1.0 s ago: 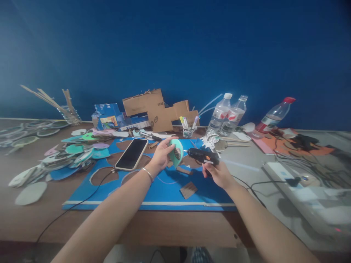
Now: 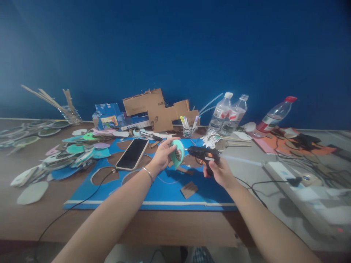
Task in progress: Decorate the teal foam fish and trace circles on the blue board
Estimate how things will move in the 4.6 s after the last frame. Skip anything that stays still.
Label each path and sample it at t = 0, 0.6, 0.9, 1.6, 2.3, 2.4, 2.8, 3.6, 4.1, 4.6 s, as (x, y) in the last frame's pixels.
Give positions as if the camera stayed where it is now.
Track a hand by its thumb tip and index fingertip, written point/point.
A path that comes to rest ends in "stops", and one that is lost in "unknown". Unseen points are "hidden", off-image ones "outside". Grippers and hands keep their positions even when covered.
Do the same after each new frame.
teal foam fish: (177, 153) (178, 153) (178, 153) (178, 153) (177, 152) (177, 152) (177, 152) (173, 149) (170, 147) (165, 146)
black hot glue gun: (205, 155) (206, 154) (206, 154) (205, 154) (205, 154) (205, 154) (205, 155) (204, 155) (241, 155) (248, 165)
left hand: (177, 146)/(179, 139) (178, 147)/(179, 140) (178, 147)/(180, 140) (178, 147)/(180, 140) (178, 146)/(179, 139) (178, 146)/(179, 139) (177, 145)/(178, 138) (172, 142)/(173, 135) (168, 140)/(168, 137) (165, 139)/(163, 136)
right hand: (209, 161)/(202, 167) (210, 160)/(201, 163) (209, 159)/(202, 164) (208, 159)/(203, 165) (207, 160)/(204, 167) (207, 160)/(203, 167) (207, 161)/(204, 168) (207, 161)/(205, 170) (244, 162)/(245, 158) (189, 162)/(191, 165)

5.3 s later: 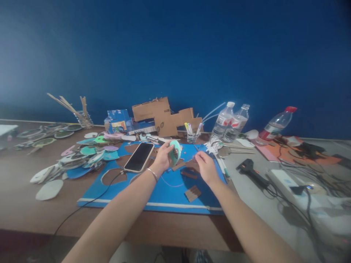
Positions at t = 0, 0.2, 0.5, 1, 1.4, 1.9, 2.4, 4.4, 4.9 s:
teal foam fish: (174, 152) (178, 156) (181, 158) (183, 158) (182, 157) (182, 157) (182, 157) (181, 153) (181, 153)
thin cardboard sliver: (196, 149) (193, 157) (192, 156) (190, 158) (190, 157) (190, 157) (189, 157) hidden hidden
left hand: (175, 145)/(174, 141) (179, 148)/(179, 143) (183, 150)/(183, 145) (185, 151)/(184, 146) (184, 150)/(184, 145) (184, 151)/(184, 145) (184, 151)/(184, 145) (181, 149)/(176, 144) (181, 149)/(177, 144)

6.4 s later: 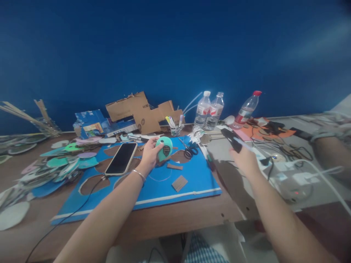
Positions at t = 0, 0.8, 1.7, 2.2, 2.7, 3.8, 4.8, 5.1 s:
teal foam fish: (165, 149) (162, 147) (163, 149) (164, 149) (164, 149) (163, 148) (162, 140) (162, 141)
black hot glue gun: (233, 140) (189, 144) stops
left hand: (164, 144)/(160, 140) (160, 144)/(159, 139) (162, 145)/(161, 140) (162, 145)/(161, 141) (162, 145)/(161, 141) (161, 144)/(160, 140) (154, 148)/(161, 146) (154, 148)/(161, 146)
right hand: (231, 150)/(233, 147) (185, 149)/(186, 149) (185, 150)/(189, 152) (185, 149)/(189, 151) (185, 149)/(189, 151) (186, 149)/(189, 150) (185, 149)/(187, 150) (185, 149)/(186, 149)

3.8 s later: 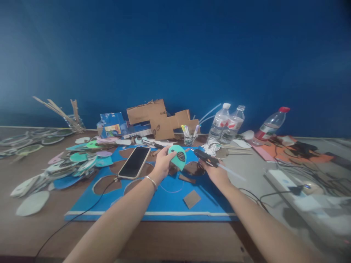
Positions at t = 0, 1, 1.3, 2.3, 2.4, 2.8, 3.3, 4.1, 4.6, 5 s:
teal foam fish: (178, 156) (178, 148) (178, 148) (177, 148) (177, 148) (178, 148) (177, 148) (176, 149) (175, 147) (175, 146)
black hot glue gun: (206, 159) (208, 158) (208, 158) (206, 158) (206, 158) (207, 158) (207, 158) (217, 150) (256, 169) (254, 172)
left hand: (177, 152)/(175, 147) (169, 154)/(177, 153) (169, 155)/(177, 153) (168, 155)/(176, 153) (168, 156)/(176, 153) (168, 156)/(176, 153) (167, 154)/(175, 153) (168, 153)/(171, 148) (167, 153)/(171, 148) (165, 155)/(170, 148)
right hand: (201, 160)/(204, 162) (201, 161)/(202, 161) (201, 160)/(201, 161) (201, 162)/(202, 160) (200, 161)/(202, 160) (201, 161)/(202, 160) (201, 161)/(202, 160) (219, 158)/(220, 146) (268, 178)/(266, 169) (241, 170)/(240, 165)

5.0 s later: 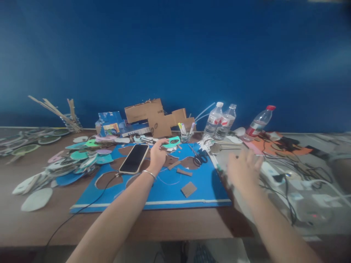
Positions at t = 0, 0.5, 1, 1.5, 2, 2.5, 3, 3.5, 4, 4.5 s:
teal foam fish: (173, 142) (172, 144) (180, 150) (181, 153) (180, 154) (181, 154) (180, 155) stops
brown cardboard strip: (184, 172) (184, 169) (186, 151) (185, 157) (183, 158) (183, 157) (184, 157) (189, 159) (188, 160) hidden
left hand: (163, 152)/(168, 145) (165, 147)/(168, 142) (173, 151)/(174, 145) (177, 153)/(178, 148) (179, 154)/(180, 149) (178, 154)/(179, 149) (178, 154)/(179, 149) (178, 154)/(179, 150) (178, 155)/(181, 151) (178, 156)/(181, 152)
right hand: (232, 163)/(231, 159) (189, 169)/(188, 168) (191, 150)/(192, 150) (188, 154)/(186, 154) (187, 156)/(184, 154) (186, 157)/(183, 155) (188, 155)/(184, 152) (188, 160)/(186, 155) (184, 162)/(183, 160) (184, 163)/(182, 161)

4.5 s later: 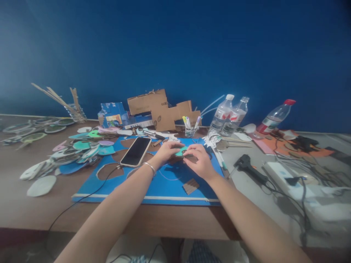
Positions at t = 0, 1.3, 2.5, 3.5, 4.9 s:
right hand: (186, 158)/(184, 156) (186, 158)/(184, 156) (186, 158)/(184, 157) (186, 158)/(185, 158) (191, 151)/(192, 150)

